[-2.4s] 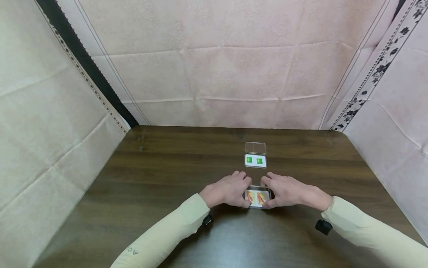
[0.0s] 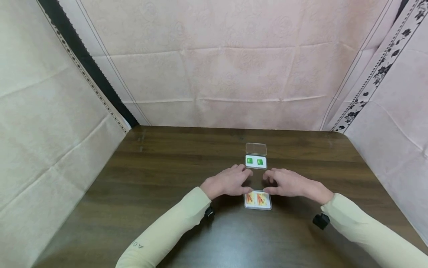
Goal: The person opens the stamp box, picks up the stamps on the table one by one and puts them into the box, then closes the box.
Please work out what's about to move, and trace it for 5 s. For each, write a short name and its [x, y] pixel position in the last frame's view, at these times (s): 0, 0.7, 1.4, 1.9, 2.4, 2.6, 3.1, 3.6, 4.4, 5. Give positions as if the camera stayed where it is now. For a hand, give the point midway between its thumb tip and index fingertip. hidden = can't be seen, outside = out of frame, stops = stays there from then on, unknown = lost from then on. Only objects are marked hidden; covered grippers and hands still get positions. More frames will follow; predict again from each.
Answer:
left hand: [250, 183] [247, 164] [246, 148] [247, 144] [248, 143] [248, 144] [249, 148] stops
right hand: [263, 186] [263, 166] [261, 154] [260, 150] stops

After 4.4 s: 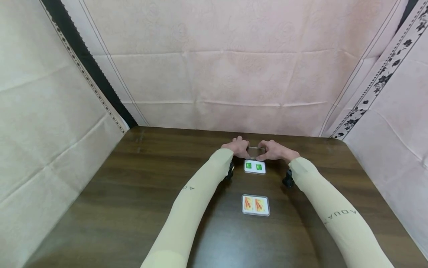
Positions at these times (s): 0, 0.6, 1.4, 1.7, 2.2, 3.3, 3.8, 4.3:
left hand: [247, 153] [246, 154] [247, 153] [247, 154] [245, 156] [246, 162] stops
right hand: [256, 153] [257, 153] [257, 153] [257, 154] [255, 156] [257, 163] [258, 166] [257, 167]

